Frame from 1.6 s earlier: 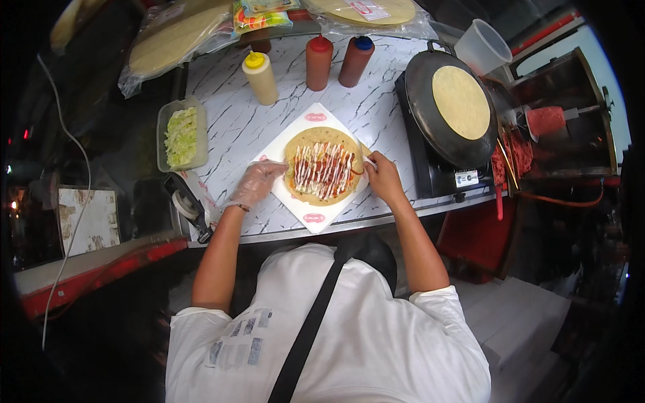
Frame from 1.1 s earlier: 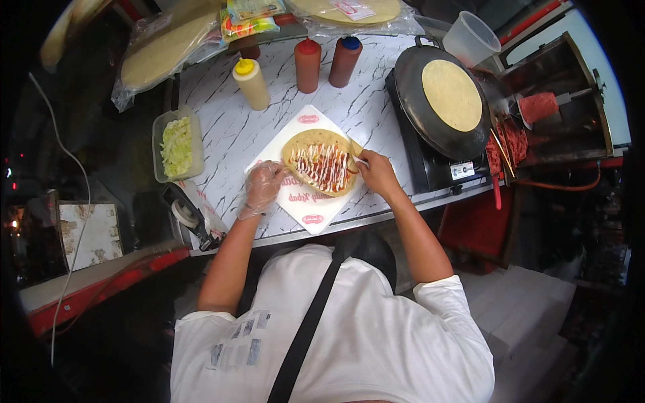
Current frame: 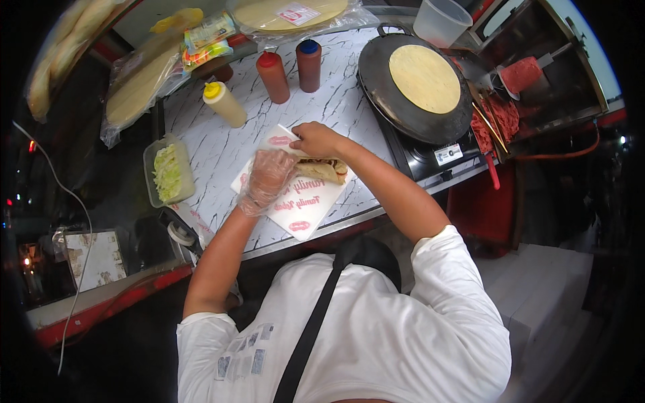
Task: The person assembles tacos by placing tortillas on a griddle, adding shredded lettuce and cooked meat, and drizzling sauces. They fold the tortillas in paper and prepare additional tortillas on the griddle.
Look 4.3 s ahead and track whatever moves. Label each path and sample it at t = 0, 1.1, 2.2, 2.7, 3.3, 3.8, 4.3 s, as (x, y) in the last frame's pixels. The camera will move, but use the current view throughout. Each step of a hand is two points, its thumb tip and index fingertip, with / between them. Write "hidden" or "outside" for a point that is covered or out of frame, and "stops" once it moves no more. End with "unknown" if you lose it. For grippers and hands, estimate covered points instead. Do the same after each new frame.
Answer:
filled tortilla wrap: (314, 169) (306, 195) (297, 173) (301, 173) hidden hidden hidden
white wrapping paper with red print: (297, 184) (290, 175) (290, 177) (294, 169) (306, 167) (300, 170) (311, 167)
left hand: (292, 173)/(295, 162) (290, 215)/(292, 205) (281, 173)/(281, 168) (289, 186)/(286, 175) (283, 179)/(281, 165) (241, 168)/(252, 183) (271, 172)/(276, 162)
right hand: (291, 147)/(293, 139) (313, 235)/(309, 228) (304, 161)/(306, 157) (303, 187)/(298, 169) (299, 184)/(294, 165) (292, 181)/(275, 163) (299, 180)/(295, 168)

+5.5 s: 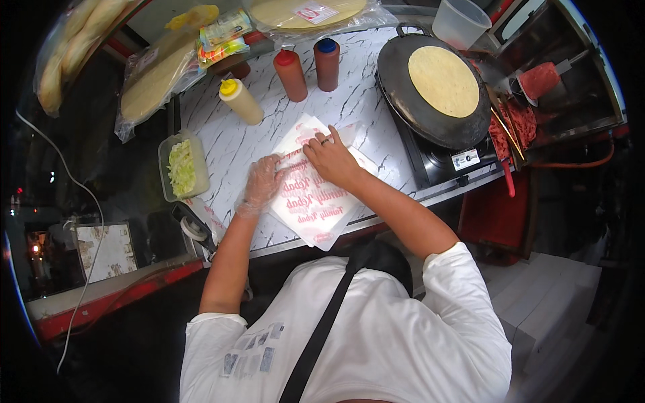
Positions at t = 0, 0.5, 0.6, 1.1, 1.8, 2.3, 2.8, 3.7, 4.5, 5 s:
white wrapping paper with red print: (307, 154) (318, 131) (319, 129) (301, 179) (192, 235) (178, 232) (224, 225) (320, 192) (326, 186) (323, 169)
left hand: (284, 169)/(277, 157) (304, 153)/(297, 130) (303, 146)/(301, 126) (315, 207)/(309, 193) (240, 249)/(233, 242) (218, 237)/(213, 231) (212, 222)/(248, 223) (308, 195)/(302, 174) (312, 222)/(312, 221) (316, 205)/(312, 209)
right hand: (314, 158)/(308, 147) (342, 190)/(332, 170) (351, 208)/(339, 189) (329, 206)/(324, 176) (228, 240)/(224, 241) (252, 235)/(253, 235) (240, 224)/(250, 211) (320, 187)/(306, 168) (342, 221)/(347, 217) (329, 198)/(330, 178)

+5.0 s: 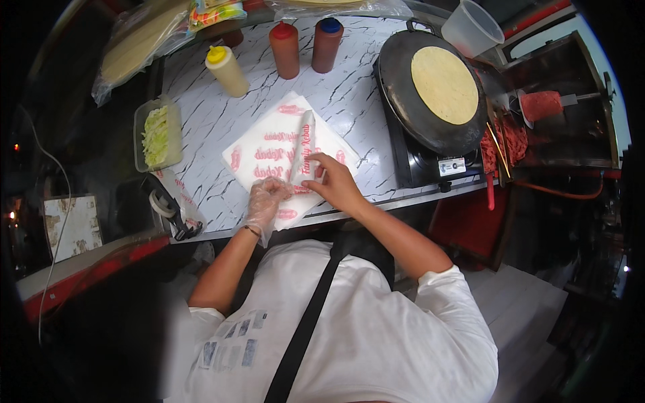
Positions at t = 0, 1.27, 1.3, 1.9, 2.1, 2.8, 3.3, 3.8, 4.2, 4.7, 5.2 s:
white wrapping paper with red print: (303, 153) (301, 147) (301, 147) (298, 147) (299, 148) (298, 147) (264, 136) (197, 164) stops
gold metal tongs: (499, 147) (499, 147) (499, 147) (499, 147) (499, 147) (499, 147) (499, 147) (487, 132) (485, 142) (504, 70) (471, 141)
large plain tortilla: (444, 86) (444, 86) (444, 86) (444, 86) (444, 86) (444, 86) (444, 86) (444, 86) (444, 86) (465, 68) (441, 95)
left hand: (291, 189)/(287, 193) (320, 202)/(315, 172) (320, 202)/(315, 172) (317, 204)/(304, 173) (317, 206)/(305, 174) (312, 196)/(299, 162) (265, 145)/(258, 110) (247, 148)/(232, 126) (288, 156)/(273, 136) (292, 155)/(280, 134) (295, 153)/(286, 132)
right hand: (306, 183)/(310, 163) (183, 232)/(186, 230) (184, 233)/(186, 231) (296, 182)/(297, 176) (299, 174)/(304, 160) (310, 149)/(319, 155) (467, 158)/(470, 158) (490, 157)/(502, 147) (510, 170)/(510, 156) (515, 109)/(522, 95) (482, 178)/(489, 163)

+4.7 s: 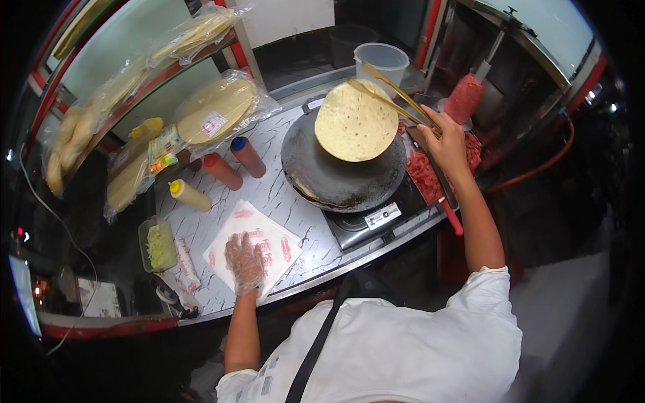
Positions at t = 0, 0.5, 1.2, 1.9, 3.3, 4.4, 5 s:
gold metal tongs: (395, 97) (396, 183) (411, 181) (417, 170) (410, 185) (407, 157) (395, 168)
large plain tortilla: (356, 121) (344, 158) (353, 162) stops
small plain tortilla: hidden hidden hidden hidden (225, 212) (328, 121) (328, 121)
left hand: (258, 249)/(245, 234) (258, 246)/(248, 231) (161, 25)/(158, 25) (187, 33)/(180, 36) (183, 205)/(206, 181) (235, 233)/(232, 231) (260, 248)/(255, 237)
right hand: (422, 127)/(422, 108) (421, 212)/(423, 194) (432, 212)/(436, 190) (441, 198)/(442, 177) (434, 210)/(434, 191) (424, 183)/(425, 167) (411, 196)/(417, 178)

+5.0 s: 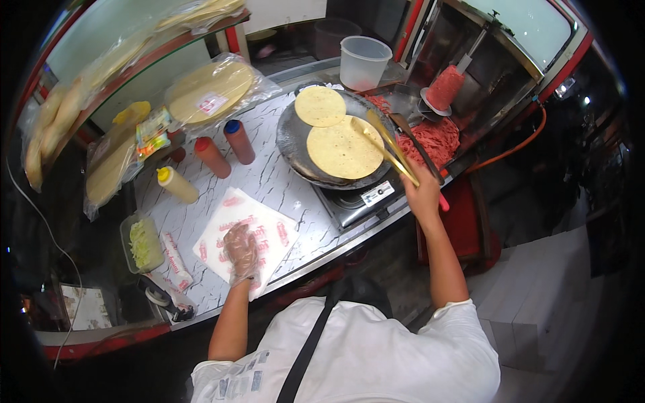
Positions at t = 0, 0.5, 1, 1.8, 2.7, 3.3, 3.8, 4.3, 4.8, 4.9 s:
gold metal tongs: (387, 148) (373, 160) (310, 161) (379, 145) (402, 156) (398, 159) (397, 153) (394, 148) (389, 143) (389, 129)
large plain tortilla: (345, 147) (351, 147) (347, 150) (347, 150) (352, 147) (352, 148) (353, 157) (356, 148) stops
left hand: (250, 238)/(245, 227) (256, 241)/(256, 231) (245, 236)/(244, 228) (247, 238)/(246, 230) (236, 240)/(232, 233) (225, 242)/(215, 235) (226, 243)/(217, 238) (231, 241)/(221, 235) (237, 239)/(228, 232) (239, 239)/(230, 231)
right hand: (403, 174)/(408, 157) (392, 186)/(398, 170) (336, 183)/(337, 163) (399, 169)/(402, 153) (420, 180)/(422, 166) (420, 176)/(416, 160) (419, 166)/(413, 152) (416, 162)/(412, 146) (412, 160)/(410, 147) (410, 147)/(408, 137)

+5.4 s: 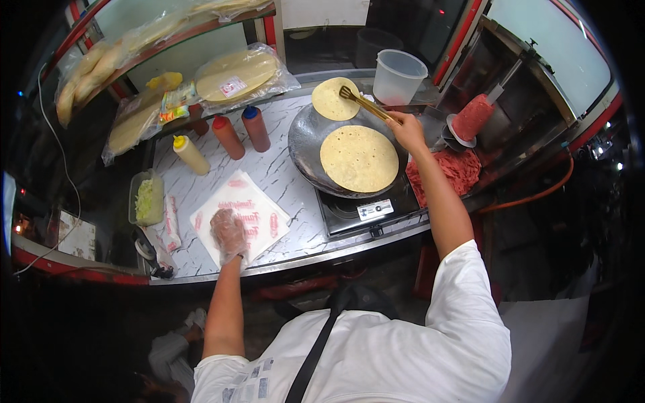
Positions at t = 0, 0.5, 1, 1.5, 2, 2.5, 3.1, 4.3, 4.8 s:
gold metal tongs: (370, 107) (406, 167) (395, 180) (423, 188) (396, 114) (401, 180) (404, 166) stops
large plain tortilla: (359, 158) (359, 158) (360, 158) (360, 157) (358, 121) (344, 156) (361, 150) (366, 154) (367, 152)
right hand: (388, 120)/(389, 112) (429, 196)/(428, 178) (416, 200)/(415, 183) (457, 199)/(448, 186) (423, 141)/(422, 125) (427, 202)/(426, 186) (421, 191)/(425, 175) (432, 182)/(429, 168) (429, 192)/(428, 175)

